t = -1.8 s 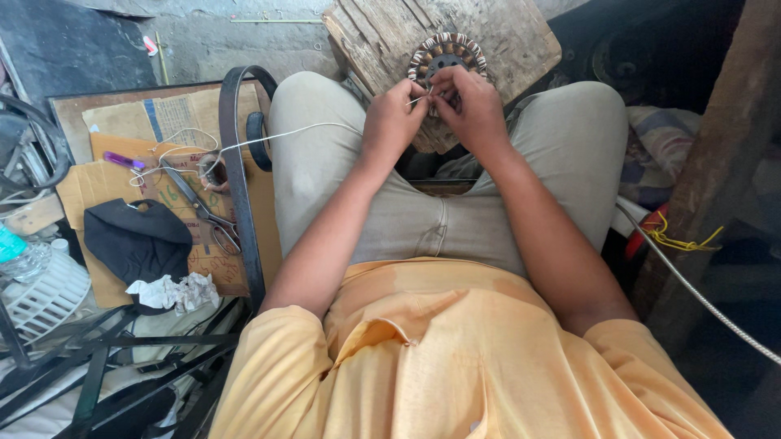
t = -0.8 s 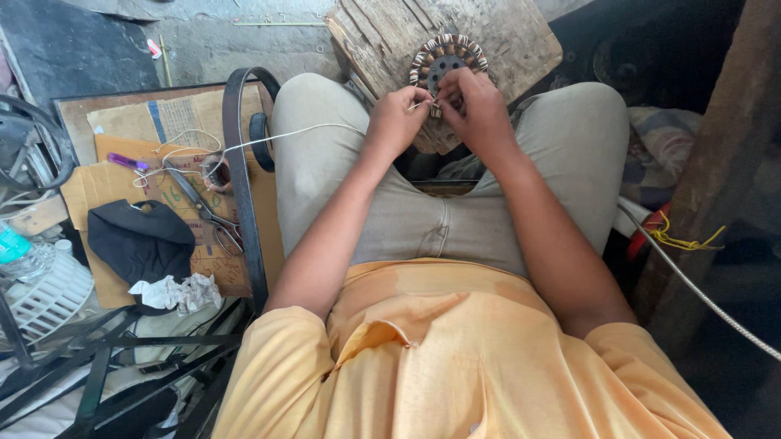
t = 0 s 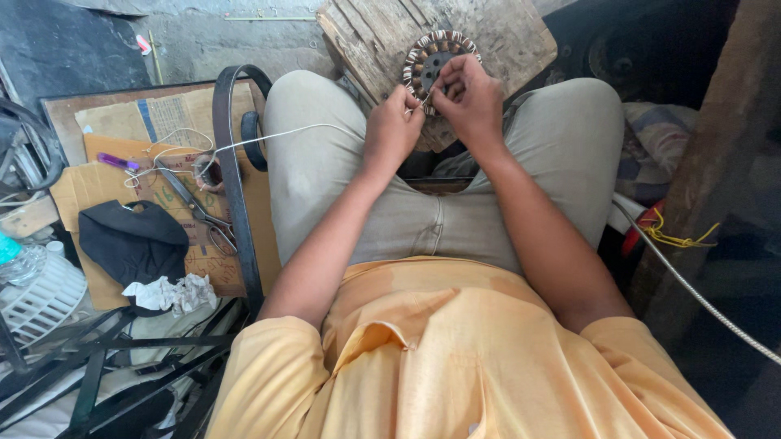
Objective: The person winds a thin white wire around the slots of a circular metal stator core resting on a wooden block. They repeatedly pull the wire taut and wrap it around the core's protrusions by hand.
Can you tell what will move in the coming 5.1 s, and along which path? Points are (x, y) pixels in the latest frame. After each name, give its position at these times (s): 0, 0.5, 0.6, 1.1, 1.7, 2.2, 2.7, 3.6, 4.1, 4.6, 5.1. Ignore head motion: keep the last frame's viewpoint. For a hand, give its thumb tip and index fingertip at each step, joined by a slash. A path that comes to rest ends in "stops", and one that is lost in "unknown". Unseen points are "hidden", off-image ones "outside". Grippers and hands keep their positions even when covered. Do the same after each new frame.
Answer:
circular metal stator core: (442, 68) (442, 69) (441, 69) (440, 74) (448, 96) stops
thin white wire: (326, 124) (325, 139) (325, 141) (321, 142) (320, 144) (323, 144) (323, 145) (330, 140) stops
left hand: (421, 106)/(413, 106) (419, 107)/(417, 109) (417, 106)/(415, 108) (409, 93)/(403, 92) (416, 87)/(410, 80) (418, 96)/(407, 95) (414, 99)/(408, 101) (415, 97)/(419, 91) (425, 94)/(422, 88) (419, 96)/(417, 90) (420, 93)/(415, 91)
right hand: (434, 89)/(446, 75) (435, 90)/(447, 81) (438, 95)/(447, 87) (437, 99)/(445, 90) (427, 108)/(435, 96) (433, 95)/(441, 96) (433, 100)/(443, 102) (429, 93)/(430, 86) (430, 88)/(433, 83) (428, 93)/(430, 85) (427, 95)/(431, 89)

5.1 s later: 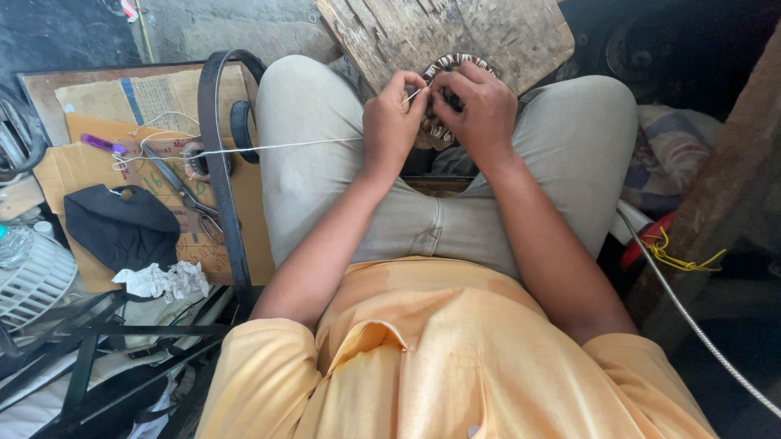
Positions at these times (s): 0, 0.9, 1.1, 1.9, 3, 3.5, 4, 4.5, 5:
circular metal stator core: (459, 96) (459, 97) (459, 96) (458, 95) (452, 83) (457, 106) (456, 100) (466, 68) (466, 68)
thin white wire: (327, 140) (325, 142) (325, 141) (323, 140) (304, 155) (309, 160) (313, 147) (322, 122) (322, 127)
left hand: (426, 90)/(420, 88) (429, 94)/(428, 88) (429, 94)/(427, 89) (423, 89)/(414, 86) (427, 98)/(410, 102) (426, 93)/(419, 97) (422, 84)/(409, 96) (444, 122)/(432, 116) (438, 105)/(433, 101)
right hand: (434, 94)/(439, 89) (444, 90)/(448, 84) (438, 100)/(443, 91) (439, 92)/(447, 92) (456, 129)/(458, 58) (425, 136)/(486, 68) (445, 144)/(495, 70) (466, 124)/(468, 89) (446, 128)/(446, 115)

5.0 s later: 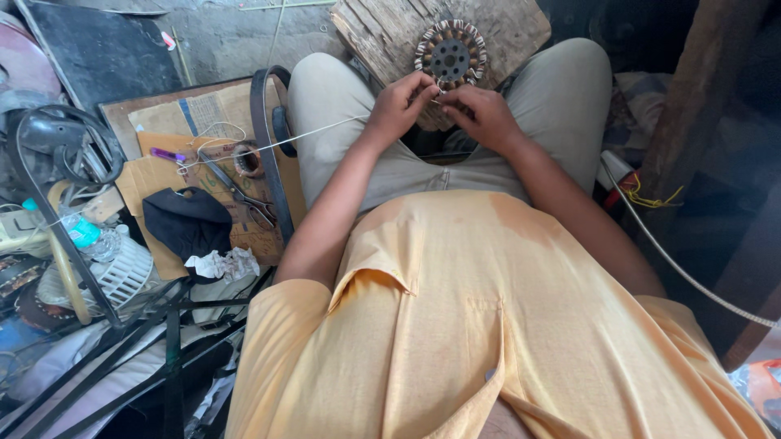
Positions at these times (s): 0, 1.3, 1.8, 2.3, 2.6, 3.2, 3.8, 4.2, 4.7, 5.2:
thin white wire: (336, 123) (349, 114) (350, 115) (350, 116) (386, 126) (341, 124) (338, 129) stops
left hand: (435, 91)/(431, 87) outside (296, 19)/outside (304, 19)/(292, 2) (380, 141)/(378, 119) (393, 134)/(398, 136) (398, 136)/(396, 120) (394, 162)/(395, 145) (423, 237)/(432, 226) (422, 272)/(452, 263)
right hand: (446, 111)/(445, 99) (444, 110)/(448, 107) (442, 110)/(445, 107) (435, 129)/(438, 115) (435, 142)/(435, 135) (432, 149)/(425, 138) (472, 148)/(464, 126) (511, 184)/(504, 166) (528, 280)/(522, 275) (546, 231)/(540, 214)

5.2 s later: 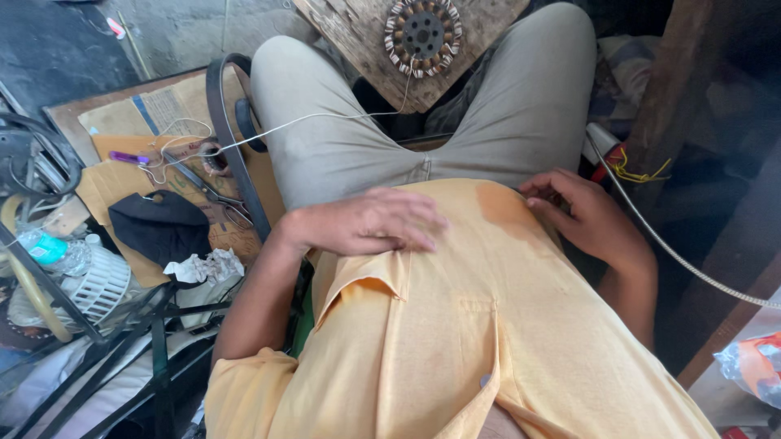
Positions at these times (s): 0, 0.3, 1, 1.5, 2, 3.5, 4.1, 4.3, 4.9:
thin white wire: (315, 115) (315, 115) (315, 115) (315, 115) (315, 115) (330, 114) (351, 116) (385, 105) (433, 51)
left hand: (406, 259)/(436, 248) (440, 266)/(457, 248) (424, 255)/(428, 253) (398, 142)/(386, 154) (410, 187)/(405, 171) (314, 120)/(287, 119) (274, 52)/(249, 47) (393, 74)/(378, 58) (325, 71)/(316, 66)
right hand: (531, 207)/(524, 190) (556, 292)/(521, 275) (540, 229)/(533, 214) (540, 128)/(532, 141) (523, 175)/(523, 165) (403, 94)/(412, 28) (455, 162)/(442, 148) (438, 144)/(431, 98) (541, 45)/(523, 63)

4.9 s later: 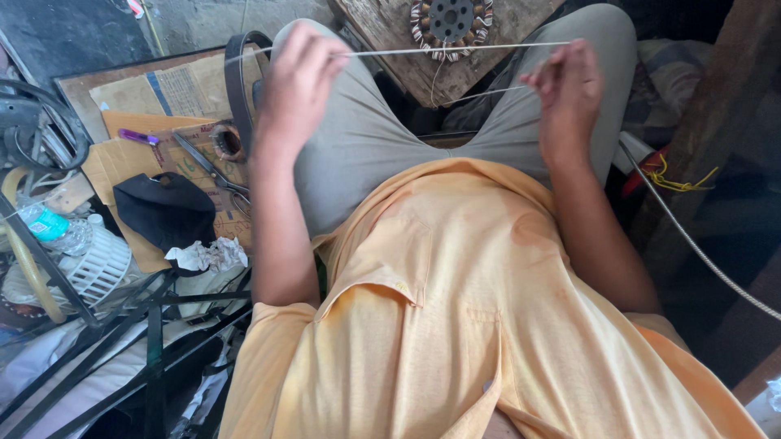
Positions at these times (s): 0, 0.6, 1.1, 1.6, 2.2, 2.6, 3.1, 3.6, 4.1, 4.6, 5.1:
thin white wire: (458, 48) (448, 109) (438, 92) (444, 65) (489, 69) (455, 84) (432, 100) (443, 73) (441, 75) (446, 61) (441, 56)
left hand: (348, 60)/(339, 54) (445, 109)/(436, 102) (373, 51)/(345, 49) (456, 94)/(436, 84) (383, 66)/(372, 65) (388, 66)/(391, 60) (422, 102)/(418, 89) (441, 62)/(439, 58) (438, 62)/(438, 59) (436, 57)/(435, 62) (428, 49)/(427, 52)
right hand: (572, 49)/(551, 67) (437, 126)/(440, 98) (527, 142)/(534, 162) (439, 121)/(449, 69) (515, 67)/(504, 84) (470, 108)/(465, 85) (435, 114)/(431, 101) (454, 89)/(450, 74) (453, 85)/(455, 77) (460, 78)/(462, 72) (476, 55)/(474, 53)

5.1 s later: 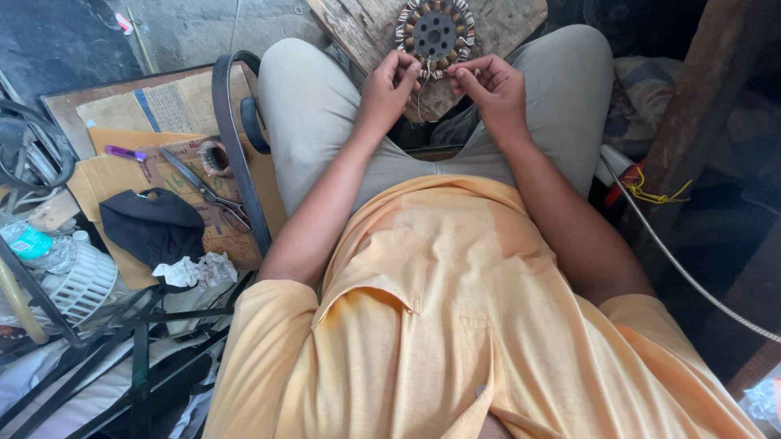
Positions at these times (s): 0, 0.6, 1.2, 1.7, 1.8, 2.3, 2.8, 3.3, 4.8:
thin white wire: (430, 73) (429, 74) (431, 76) (432, 76) (431, 76) (424, 89) (423, 89) (426, 91) (436, 89)
left hand: (417, 67)/(416, 69) (419, 66)/(418, 69) (419, 66)/(418, 69) (418, 65)/(418, 68) (418, 66)/(417, 70) (409, 58)/(389, 43) (407, 58)/(397, 56) (412, 65)/(399, 65) (434, 80)/(432, 70)
right hand: (463, 72)/(461, 69) (459, 74)/(459, 72) (448, 86)/(450, 81) (449, 86)/(450, 79) (451, 84)/(452, 77) (452, 86)/(455, 80) (444, 93)/(453, 94) stops

